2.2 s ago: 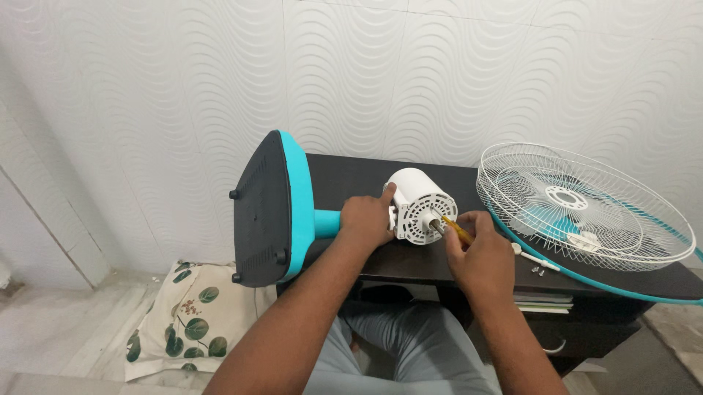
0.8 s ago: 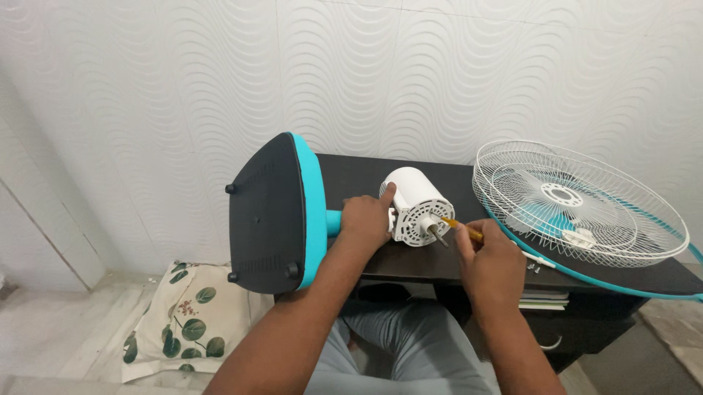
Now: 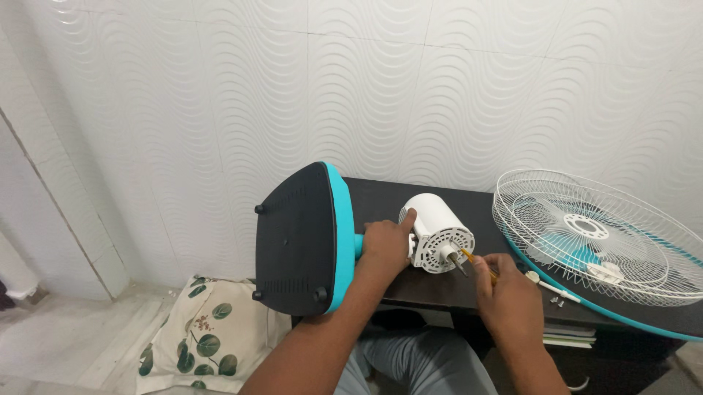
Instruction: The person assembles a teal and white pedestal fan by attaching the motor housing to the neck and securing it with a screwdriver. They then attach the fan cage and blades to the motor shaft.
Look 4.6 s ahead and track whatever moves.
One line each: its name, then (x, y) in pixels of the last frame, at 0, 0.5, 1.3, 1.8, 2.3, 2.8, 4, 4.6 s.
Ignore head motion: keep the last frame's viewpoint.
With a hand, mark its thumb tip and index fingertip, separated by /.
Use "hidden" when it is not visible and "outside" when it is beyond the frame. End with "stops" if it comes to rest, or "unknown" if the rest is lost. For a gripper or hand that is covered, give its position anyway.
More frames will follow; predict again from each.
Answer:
teal and white fan body: (338, 240) (336, 241) (342, 242) (339, 244) (306, 230) (302, 235) (318, 249) (318, 247)
yellow-handled screwdriver: (472, 259) (476, 261) (477, 259) (479, 260) (475, 240) (478, 255) (470, 263) (471, 263)
left hand: (409, 259)/(410, 209) (408, 261)/(409, 210) (412, 259)/(409, 210) (409, 261)/(411, 209) (409, 239)/(410, 189) (413, 252)/(414, 198) (406, 265)/(409, 213) (403, 263)/(409, 214)
right hand: (477, 260)/(492, 267) (480, 265)/(493, 267) (480, 263)/(490, 260) (481, 265)/(491, 265) (474, 248)/(487, 242) (478, 257)/(485, 261) (479, 267)/(484, 270) (471, 265)/(474, 265)

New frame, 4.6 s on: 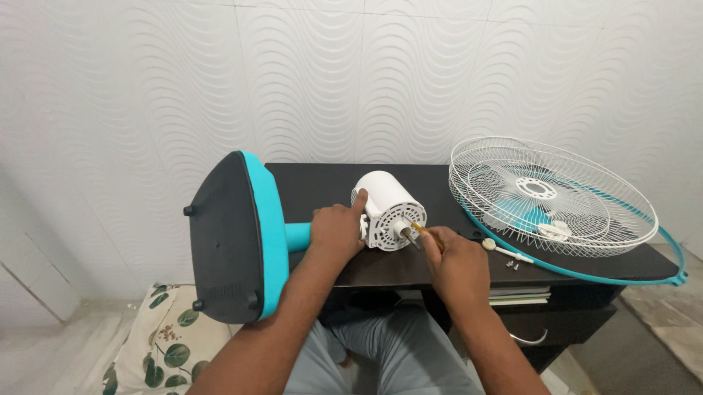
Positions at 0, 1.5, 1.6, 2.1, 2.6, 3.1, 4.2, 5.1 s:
teal and white fan body: (270, 236) (285, 245) (285, 244) (290, 244) (299, 238) (314, 226) (372, 214) (392, 213)
yellow-handled screwdriver: (423, 232) (419, 234) (421, 233) (416, 221) (421, 220) (358, 257) (439, 241) (546, 273)
left hand: (361, 241)/(361, 189) (360, 239)/(358, 191) (359, 240)/(358, 190) (358, 238)/(357, 189) (358, 218)/(359, 183) (365, 206)/(366, 177) (368, 225)/(358, 194) (387, 220)/(342, 172)
right hand: (423, 233)/(426, 233) (413, 237)/(421, 229) (416, 237)/(420, 231) (421, 221)/(422, 233) (422, 222)/(414, 233) (328, 259)/(350, 236) (423, 240)/(429, 214) (521, 273)/(534, 266)

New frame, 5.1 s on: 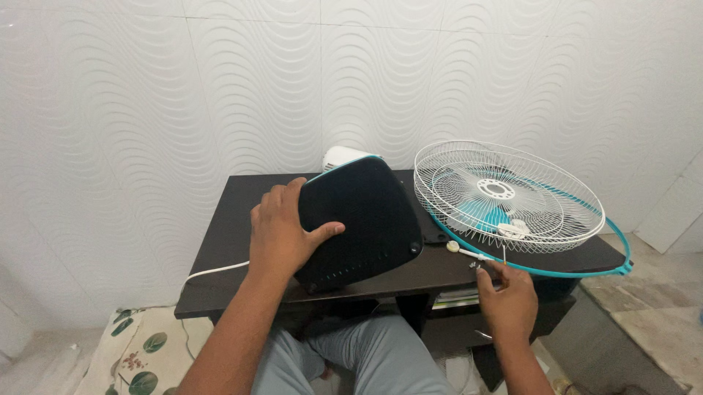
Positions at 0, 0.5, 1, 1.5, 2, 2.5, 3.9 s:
teal and white fan body: (349, 222) (355, 224) (353, 233) (350, 235) (355, 243) (353, 244) (344, 218)
yellow-handled screwdriver: (504, 272) (504, 278) (489, 258) (427, 207) (436, 203) (430, 212) (380, 163)
left hand: (344, 230)/(298, 183) (350, 232)/(303, 186) (353, 249)/(306, 211) (353, 259)/(308, 217) (359, 267)/(316, 234) (355, 268)/(311, 227) (348, 197)/(329, 183)
right hand: (481, 274)/(493, 266) (485, 269)/(491, 270) (464, 238)/(472, 235) (399, 204)/(401, 193) (403, 210)/(404, 203) (396, 216)/(404, 192) (336, 178)/(347, 173)

